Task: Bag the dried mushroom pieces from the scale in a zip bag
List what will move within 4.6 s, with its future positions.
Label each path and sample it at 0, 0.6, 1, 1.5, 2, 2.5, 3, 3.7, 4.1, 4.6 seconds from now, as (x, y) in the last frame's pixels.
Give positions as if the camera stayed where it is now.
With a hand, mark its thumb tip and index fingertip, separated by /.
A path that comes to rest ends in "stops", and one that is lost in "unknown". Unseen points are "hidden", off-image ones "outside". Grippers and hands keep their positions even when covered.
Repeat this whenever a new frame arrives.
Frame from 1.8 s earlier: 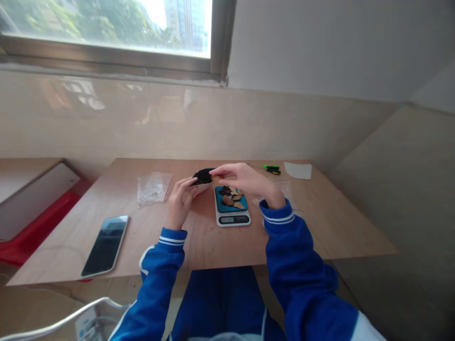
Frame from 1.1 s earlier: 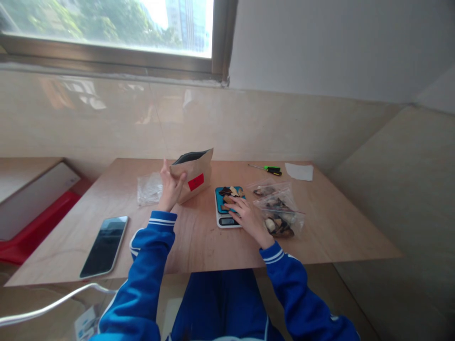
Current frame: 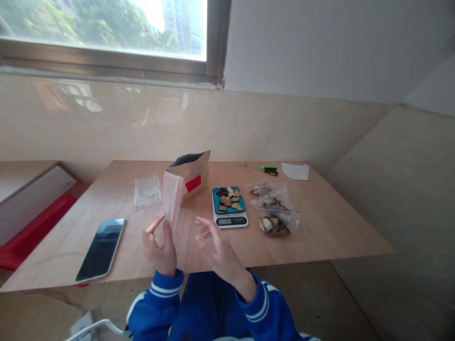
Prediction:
brown paper pouch with red label: (191, 175) (187, 178) (193, 189) (198, 192) (196, 191) (190, 178) stops
clear zip bag with red seal: (172, 199) (153, 193) (150, 197) (150, 197) (150, 197) (150, 197) (150, 197) (155, 195) (186, 210) (201, 223)
left hand: (167, 224)/(162, 215) (161, 198)/(160, 194) (185, 184)/(182, 176) (194, 199)/(194, 192) (190, 195)/(190, 189) (181, 171)/(161, 160) (175, 188)/(162, 172) (157, 207)/(155, 200) (191, 234)/(175, 221) (194, 233)/(192, 221)
right hand: (198, 237)/(196, 220) (199, 176)/(186, 162) (205, 196)/(189, 192) unknown

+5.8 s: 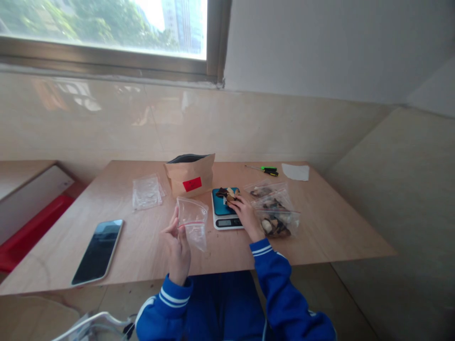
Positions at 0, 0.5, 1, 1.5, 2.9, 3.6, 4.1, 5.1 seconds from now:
clear zip bag with red seal: (192, 223) (202, 216) (204, 217) (204, 216) (203, 218) (206, 214) (205, 215) (213, 222)
bunch of dried mushroom pieces: (229, 196) (225, 191) (229, 193) (229, 193) (224, 193) (210, 187) (206, 204) (213, 226)
left hand: (182, 229)/(181, 224) (198, 219)/(195, 212) (202, 221)/(196, 210) (199, 221)/(194, 209) (196, 222)/(192, 214) (202, 212)/(197, 204) (199, 216)/(193, 208) (189, 211)/(185, 203)
right hand: (231, 204)/(227, 202) (230, 192)/(225, 190) (205, 203)/(197, 192) (237, 210)/(234, 207) (225, 195)/(223, 190) (212, 188)/(210, 179) (204, 203)/(196, 193) (235, 211)/(229, 209)

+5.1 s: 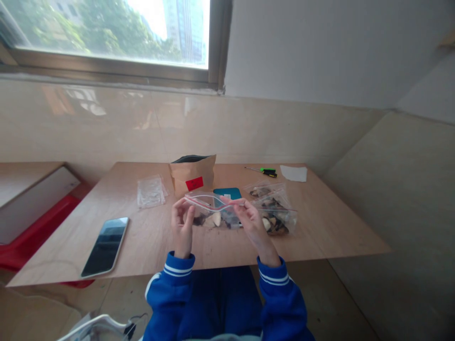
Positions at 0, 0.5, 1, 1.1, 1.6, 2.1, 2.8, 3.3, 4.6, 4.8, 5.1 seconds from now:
clear zip bag with red seal: (215, 213) (221, 219) (222, 221) (223, 222) (225, 225) (219, 219) (222, 218) (221, 221) stops
bunch of dried mushroom pieces: (215, 219) (219, 224) (220, 227) (221, 228) (223, 233) (221, 225) (222, 225) (221, 227) (220, 228) stops
left hand: (192, 207)/(188, 200) (193, 211)/(194, 209) (192, 213)/(194, 213) (192, 213)/(194, 214) (194, 215)/(194, 218) (199, 213)/(198, 214) (200, 211)/(200, 210) (203, 214)/(202, 211) (200, 213)/(199, 212) (205, 215)/(202, 209) (205, 215)/(204, 213)
right hand: (235, 205)/(230, 204) (247, 205)/(245, 206) (256, 205)/(249, 208) (257, 205)/(250, 209) (261, 204)/(255, 209) (246, 205)/(243, 204) (247, 203)/(244, 203) (237, 207)/(236, 208) (245, 206)/(237, 211) (236, 210)/(233, 207) (234, 210)/(232, 211)

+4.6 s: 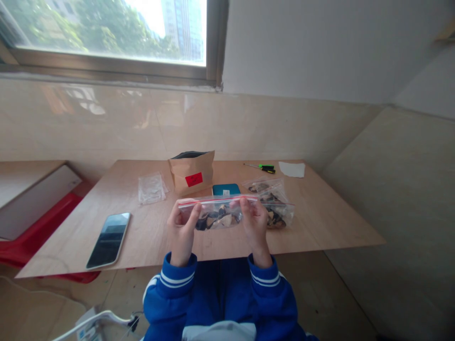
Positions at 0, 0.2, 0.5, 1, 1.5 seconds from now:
left hand: (199, 205)/(198, 205) (204, 207)/(201, 202) (204, 207)/(203, 206) (207, 208)/(205, 203) (210, 206)/(209, 206)
right hand: (242, 198)/(234, 203) (233, 201)/(231, 200) (232, 203)/(230, 204) (231, 202)/(226, 201) (225, 202)/(224, 207)

